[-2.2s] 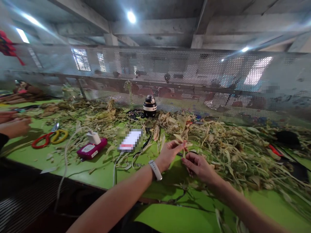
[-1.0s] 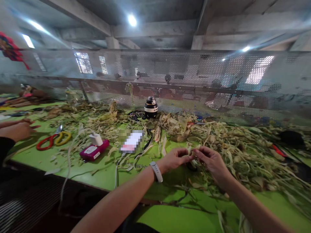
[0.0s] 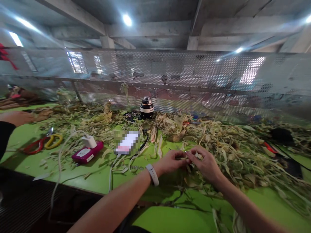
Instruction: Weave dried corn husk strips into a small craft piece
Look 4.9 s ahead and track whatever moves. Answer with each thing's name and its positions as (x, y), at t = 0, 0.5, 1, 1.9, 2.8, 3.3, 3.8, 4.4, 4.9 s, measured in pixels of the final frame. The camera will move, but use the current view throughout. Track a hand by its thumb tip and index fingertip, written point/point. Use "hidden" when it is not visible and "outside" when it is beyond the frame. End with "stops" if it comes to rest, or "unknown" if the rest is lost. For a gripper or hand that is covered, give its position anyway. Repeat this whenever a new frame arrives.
small woven corn husk piece: (190, 157) (188, 156) (187, 151) (189, 156) (186, 153) (189, 156) (186, 159) (185, 155) (182, 145)
left hand: (193, 163)/(192, 163) (193, 162)/(193, 164) (184, 147)/(187, 150) (190, 158)/(188, 158) (187, 152)/(184, 151) (190, 160)/(187, 160) (193, 171)/(192, 169) (186, 152)/(186, 153) (180, 145)/(179, 146)
right hand: (188, 153)/(190, 158) (190, 148)/(191, 153) (193, 150)/(193, 153) (190, 150)/(194, 161) (190, 151)/(192, 160) (191, 151)/(192, 156) (185, 156)/(187, 159) (188, 152)/(192, 161) (194, 149)/(192, 158)

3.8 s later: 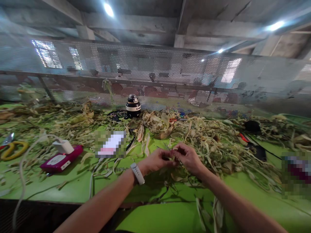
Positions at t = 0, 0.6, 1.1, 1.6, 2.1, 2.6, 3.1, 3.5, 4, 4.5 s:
small woven corn husk piece: (173, 154) (171, 151) (168, 141) (171, 144) (170, 143) (169, 145) stops
left hand: (178, 165)/(178, 163) (172, 148)/(172, 149) (166, 141)/(166, 142) (171, 146)/(170, 144) (169, 144)/(167, 140) (170, 144)/(170, 144) (169, 143)/(168, 144) (170, 144)/(168, 146) (171, 146)/(171, 147) (171, 146)/(171, 146)
right hand: (171, 151)/(174, 155) (174, 148)/(178, 156) (180, 144)/(178, 153) (169, 151)/(168, 155) (168, 152)/(171, 159) (171, 152)/(173, 157) (168, 158)/(172, 161) (174, 146)/(177, 154) (172, 148)/(176, 155) (173, 149)/(178, 158)

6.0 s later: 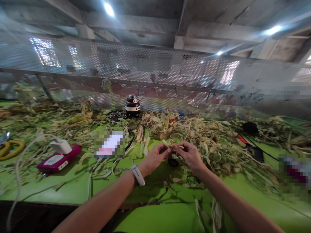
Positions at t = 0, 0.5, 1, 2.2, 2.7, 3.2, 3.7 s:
small woven corn husk piece: (171, 149) (172, 149) (174, 149) (171, 148) (171, 150) (167, 144) (169, 144)
left hand: (175, 151)/(174, 150) (178, 156)/(179, 155) (174, 152)/(175, 154) (171, 147)/(168, 147) (175, 153)/(174, 155) (166, 143)/(161, 139) (170, 147)/(169, 142)
right hand: (174, 147)/(175, 150) (173, 149)/(171, 146) (178, 143)/(174, 146) (173, 151)/(178, 160) (173, 147)/(173, 149) (170, 155)/(169, 150) (176, 148)/(173, 148)

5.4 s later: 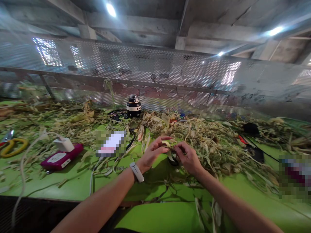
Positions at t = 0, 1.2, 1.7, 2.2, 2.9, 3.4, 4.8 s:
right hand: (175, 147)/(176, 152) (172, 149)/(173, 156) (173, 149)/(172, 151) (175, 146)/(175, 148) (173, 149)/(175, 146) (173, 149)/(172, 148) (173, 154)/(168, 153)

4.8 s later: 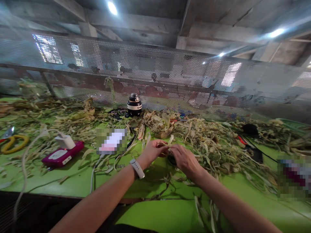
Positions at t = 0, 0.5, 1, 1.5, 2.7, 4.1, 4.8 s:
left hand: (172, 147)/(168, 145) (169, 148)/(172, 144) (167, 152)/(172, 150) (172, 149)/(169, 146) (172, 144)/(171, 146) (172, 145)/(169, 143) (170, 142)/(166, 142)
right hand: (173, 153)/(168, 152) (175, 147)/(173, 150) (175, 150)/(172, 151) (174, 148)/(174, 151) (173, 148)/(172, 151) (173, 144)/(174, 148) (172, 150)/(173, 148)

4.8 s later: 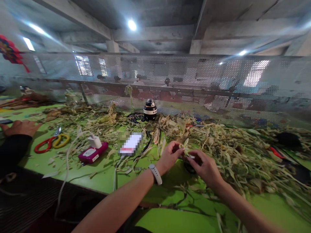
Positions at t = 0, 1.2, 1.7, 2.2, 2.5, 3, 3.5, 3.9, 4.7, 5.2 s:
small woven corn husk piece: (186, 150) (185, 150) (187, 148) (187, 149) (188, 150) (188, 151) (187, 151) (188, 156) stops
left hand: (186, 149)/(182, 148) (185, 149)/(182, 148) (186, 148)/(182, 148) (187, 150)/(183, 149) (188, 150)/(183, 148) (188, 151)/(184, 150) (189, 152)/(185, 151) (189, 159)/(189, 157) (187, 154)/(185, 151) (188, 154)/(185, 152)
right hand: (188, 158)/(189, 155) (189, 156)/(191, 156) (191, 155)/(189, 150) (192, 154)/(189, 149) (192, 154)/(189, 150) (191, 157)/(187, 156) (192, 157)/(185, 151) (191, 160)/(188, 157) (192, 155)/(193, 153) (191, 155)/(193, 155)

